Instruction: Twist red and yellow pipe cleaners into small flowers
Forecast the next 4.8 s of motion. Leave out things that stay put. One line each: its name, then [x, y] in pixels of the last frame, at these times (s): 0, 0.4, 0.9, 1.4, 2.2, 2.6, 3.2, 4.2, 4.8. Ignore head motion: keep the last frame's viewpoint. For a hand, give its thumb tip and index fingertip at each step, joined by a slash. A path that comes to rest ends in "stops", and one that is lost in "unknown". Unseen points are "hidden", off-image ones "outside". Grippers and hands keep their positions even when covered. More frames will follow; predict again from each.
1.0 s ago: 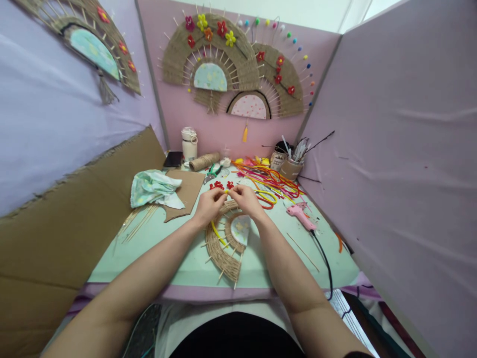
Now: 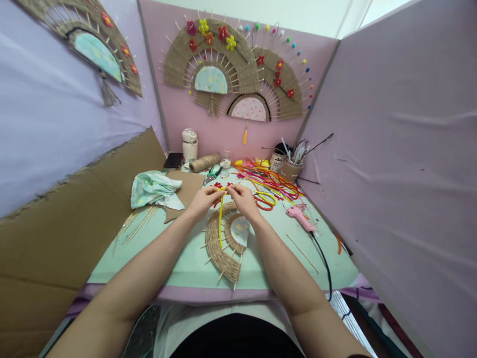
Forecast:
yellow pipe cleaner: [221, 212] [221, 210] [227, 211] [226, 211] [231, 218] [230, 214] [231, 213] [217, 208] [213, 205]
left hand: [226, 191]/[224, 194] [220, 186]/[217, 185] [217, 185]/[216, 185] [219, 189]/[218, 189] [224, 198]/[225, 197] [220, 190]/[219, 189] [218, 186]/[218, 188] [225, 188]/[223, 193] [223, 187]/[219, 191]
right hand: [228, 188]/[226, 190] [217, 196]/[218, 199] [221, 190]/[220, 190] [222, 190]/[222, 192] [222, 199]/[224, 198] [224, 193]/[222, 198] [222, 192]/[221, 193] [226, 189]/[225, 189] [225, 192]/[223, 184]

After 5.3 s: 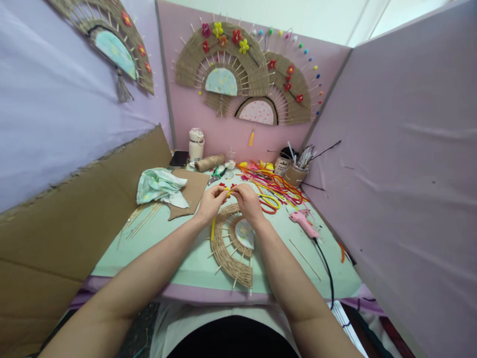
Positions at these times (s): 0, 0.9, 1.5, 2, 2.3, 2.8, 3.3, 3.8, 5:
yellow pipe cleaner: [226, 192] [232, 196] [224, 198] [228, 197] [233, 200] [224, 211] [232, 211] [228, 194] [236, 205]
left hand: [231, 190]/[228, 194] [231, 197]/[233, 198] [230, 192]/[228, 195] [232, 195]/[229, 198] [232, 202]/[231, 206] [234, 196]/[231, 197] [230, 193]/[226, 193] [227, 188]/[227, 190] [227, 189]/[224, 188]
right hand: [232, 192]/[229, 194] [236, 196]/[238, 199] [233, 193]/[232, 190] [235, 195]/[235, 199] [236, 200]/[236, 204] [233, 194]/[235, 200] [227, 198]/[229, 202] [233, 197]/[233, 201] [230, 191]/[229, 192]

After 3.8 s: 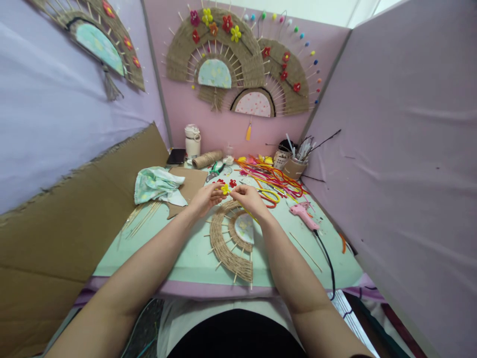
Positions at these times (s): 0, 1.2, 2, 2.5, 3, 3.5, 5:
yellow pipe cleaner: [226, 190] [234, 201] [225, 199] [225, 197] [225, 197] [224, 192] [222, 194]
right hand: [230, 193]/[231, 197] [227, 187]/[226, 188] [227, 187]/[226, 186] [228, 187]/[226, 186] [226, 188]/[225, 186] [230, 188]/[226, 181] [229, 192]/[224, 190]

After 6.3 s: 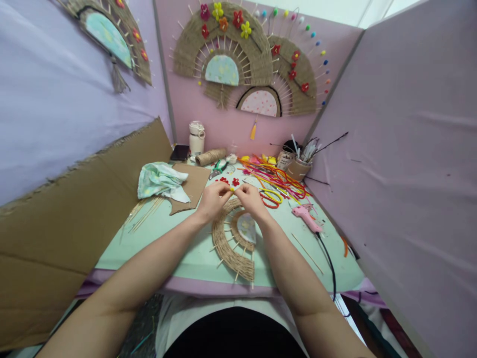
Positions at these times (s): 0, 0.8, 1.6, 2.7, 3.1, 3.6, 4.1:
left hand: [231, 191]/[233, 193] [228, 191]/[228, 193] [231, 192]/[233, 192] [228, 178]/[228, 185] [234, 189]/[230, 189] [230, 191]/[231, 190] [232, 185]/[228, 185]
right hand: [236, 192]/[239, 195] [232, 191]/[229, 191] [234, 188]/[235, 196] [237, 187]/[236, 189] [233, 188]/[232, 191] [234, 190]/[234, 194] [236, 185]/[233, 185]

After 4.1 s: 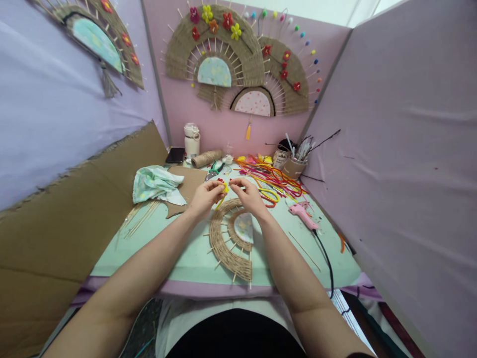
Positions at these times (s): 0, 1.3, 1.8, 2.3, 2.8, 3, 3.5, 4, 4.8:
yellow pipe cleaner: [224, 192] [230, 200] [229, 196] [225, 190] [225, 189] [226, 188] [223, 191] [226, 189] [220, 182]
right hand: [232, 186]/[229, 186] [226, 191]/[229, 195] [227, 191]/[230, 194] [227, 190]/[227, 188] [230, 188]/[232, 188] [229, 188]/[231, 189] [229, 190]/[227, 191] [227, 191]/[225, 190] [222, 194]/[219, 179]

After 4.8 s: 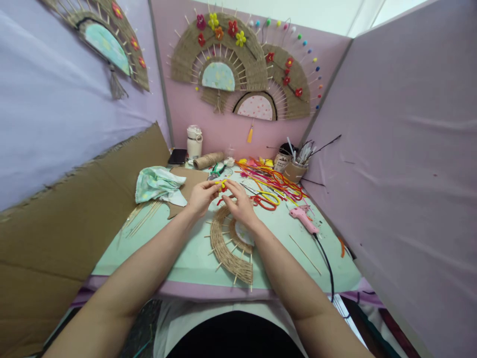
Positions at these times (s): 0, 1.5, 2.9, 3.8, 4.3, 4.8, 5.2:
yellow pipe cleaner: [222, 184] [227, 188] [223, 189] [227, 197] [223, 190] [224, 190] [227, 190]
left hand: [224, 185]/[222, 184] [229, 190]/[228, 188] [229, 191]/[227, 190] [230, 197]/[234, 197] [229, 192]/[227, 194] stops
right hand: [224, 196]/[221, 181] [234, 185]/[231, 188] [231, 190]/[229, 189] [232, 199]/[239, 199] [232, 194]/[229, 191] [231, 194]/[228, 196] [234, 195]/[235, 199]

